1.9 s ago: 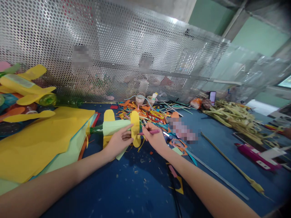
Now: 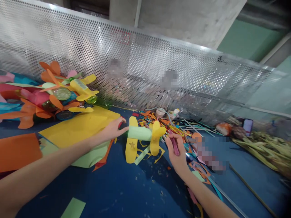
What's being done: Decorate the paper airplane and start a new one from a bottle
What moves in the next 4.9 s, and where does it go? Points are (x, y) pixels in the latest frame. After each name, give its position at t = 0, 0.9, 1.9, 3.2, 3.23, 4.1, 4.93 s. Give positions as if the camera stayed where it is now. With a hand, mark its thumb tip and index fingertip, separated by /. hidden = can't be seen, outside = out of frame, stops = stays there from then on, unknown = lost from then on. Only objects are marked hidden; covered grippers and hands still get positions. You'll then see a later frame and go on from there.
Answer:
pink pen: (174, 144) (145, 128) (143, 129) (144, 128) (144, 128) (149, 127) (147, 128)
left hand: (128, 127)/(127, 124) (129, 137)/(128, 130) stops
right hand: (168, 139)/(169, 138) (138, 124)/(143, 128) (136, 126)/(140, 131) (138, 125)/(142, 129) (138, 125)/(141, 129) (141, 125)/(146, 128) (139, 126)/(143, 128)

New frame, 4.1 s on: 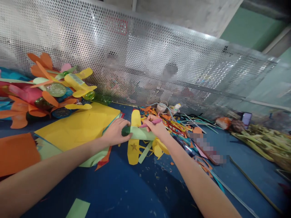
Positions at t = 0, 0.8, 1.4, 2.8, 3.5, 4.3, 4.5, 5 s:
pink pen: (151, 123) (150, 124) (151, 124) (153, 122) (152, 124) (154, 122) (155, 122) (157, 121)
right hand: (144, 121)/(148, 125) (141, 123)/(146, 125) (143, 124)/(148, 126) (147, 122)/(151, 124) (145, 124)/(149, 126) (147, 122)/(151, 124) (148, 121)/(152, 123) (151, 121)/(155, 124)

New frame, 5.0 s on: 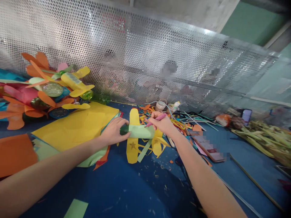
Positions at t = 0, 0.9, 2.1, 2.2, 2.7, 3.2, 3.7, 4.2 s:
pink pen: (156, 120) (154, 123) (158, 119) (160, 117) (147, 126) stops
right hand: (149, 120)/(154, 123) (148, 125)/(152, 126) (152, 116)/(156, 121) (152, 112)/(155, 117) (140, 122)/(145, 127) (137, 125)/(141, 128) stops

